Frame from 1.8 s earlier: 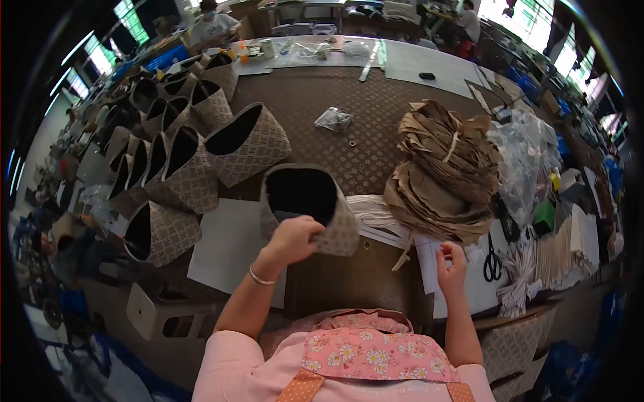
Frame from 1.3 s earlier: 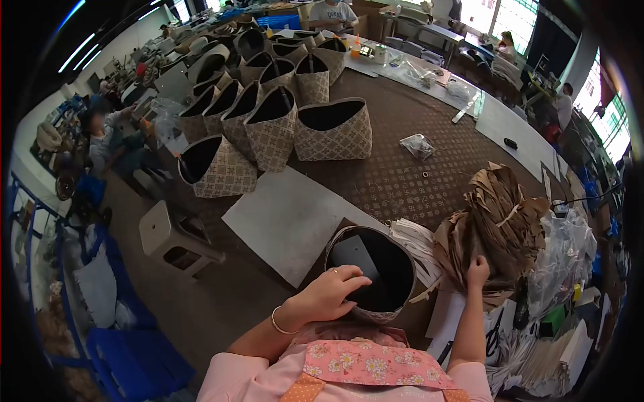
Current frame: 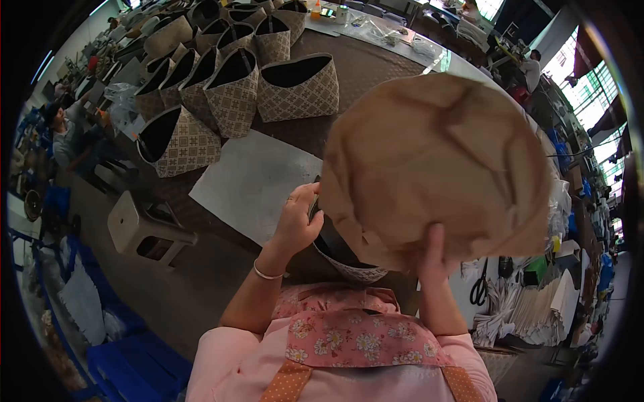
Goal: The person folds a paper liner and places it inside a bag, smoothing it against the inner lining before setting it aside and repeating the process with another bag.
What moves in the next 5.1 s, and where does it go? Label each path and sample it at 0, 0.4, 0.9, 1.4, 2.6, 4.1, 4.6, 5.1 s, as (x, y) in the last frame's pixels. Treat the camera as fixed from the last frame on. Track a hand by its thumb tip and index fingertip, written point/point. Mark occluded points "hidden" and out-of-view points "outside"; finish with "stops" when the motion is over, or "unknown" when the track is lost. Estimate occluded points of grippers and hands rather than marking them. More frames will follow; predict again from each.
beige patterned bag: (347, 251) (361, 228) (363, 224) (365, 221) (359, 227) stops
brown bag liner: (435, 171) (358, 214) (350, 213) (358, 210) (349, 223) (351, 226) stops
left hand: (320, 212)/(322, 186) (322, 211)/(331, 186) (348, 231)/(338, 219) (360, 230)/(350, 221) (324, 226)/(332, 217) (332, 194)/(329, 190) (342, 192)/(349, 186) (334, 199)/(340, 186)
right hand: (431, 230)/(447, 212) (385, 256)/(373, 242) (349, 232)/(355, 229) (347, 248)/(362, 243) (346, 222)/(343, 214) (350, 192)/(357, 187) (364, 193)/(365, 185) (360, 194)/(359, 185)

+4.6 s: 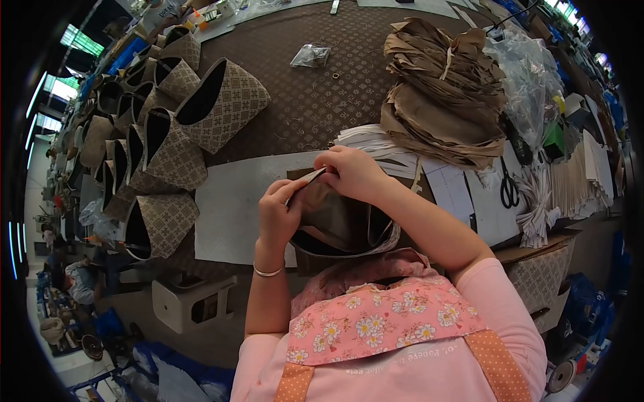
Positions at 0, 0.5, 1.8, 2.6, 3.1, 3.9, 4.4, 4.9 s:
brown bag liner: (337, 214) (336, 215) (342, 225) (350, 203) (346, 193) (345, 215) stops
left hand: (302, 191)/(305, 181) (299, 202)/(297, 186) (285, 218)/(277, 197) (276, 209)/(269, 197) (335, 209)/(312, 180) (320, 224)/(331, 210) (300, 192)/(295, 189) (303, 182)/(301, 181)
right hand: (326, 177)/(321, 168) (322, 180)/(315, 172) (296, 198)/(289, 190) (376, 230)/(382, 215) (338, 227)/(332, 225) (348, 205)/(335, 199) (319, 186)/(317, 180) (317, 177)/(313, 172)

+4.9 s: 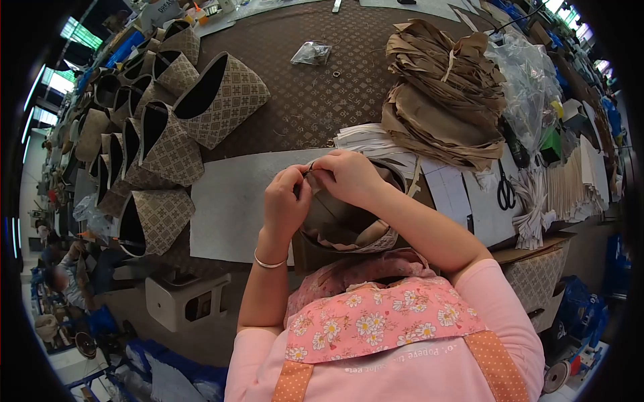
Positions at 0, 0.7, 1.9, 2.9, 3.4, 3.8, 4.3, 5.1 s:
beige patterned bag: (352, 208) (354, 208) (354, 194) (336, 216) (336, 211) (338, 210) (335, 215) (326, 222)
brown bag liner: (344, 216) (347, 216) (372, 252) (344, 217) (345, 210) (347, 209) (344, 212) (333, 219)
left hand: (305, 179)/(303, 177) (308, 178)/(306, 171) (358, 205)/(363, 200) (279, 183)/(288, 172) (283, 182)/(298, 173) (285, 177)/(300, 169) (285, 178)/(297, 172) (286, 186)/(291, 175)
right hand: (320, 174)/(316, 169) (328, 171)/(331, 166) (310, 223)/(303, 213) (400, 223)/(402, 204) (398, 195)/(403, 190) (386, 189)/(389, 185) (359, 182)/(360, 178) (313, 181)/(317, 176)

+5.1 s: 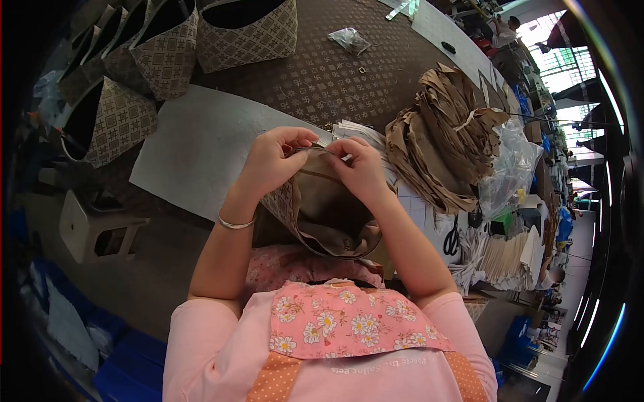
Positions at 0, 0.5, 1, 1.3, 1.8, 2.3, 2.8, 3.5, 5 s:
beige patterned bag: (324, 204) (329, 206) (348, 137) (320, 203) (337, 220) (338, 219) (335, 216) (328, 215) (322, 219)
brown bag liner: (332, 204) (332, 211) (340, 211) (334, 201) (356, 228) (342, 216) (336, 214) (327, 212) (320, 218)
left hand: (302, 149)/(311, 141) (304, 148)/(307, 138) (210, 139)/(218, 133) (230, 142)/(230, 132) (350, 216)/(364, 196) (307, 188)/(318, 177) (278, 183)/(297, 168) (276, 184)/(291, 171) (264, 188)/(284, 175)
right hand: (327, 158)/(332, 154) (308, 159)/(306, 149) (457, 172)/(440, 128) (408, 236)/(397, 216) (390, 231)/(397, 222) (386, 203)/(388, 203) (378, 191)/(380, 188) (351, 178)/(350, 176) (319, 182)/(319, 177)

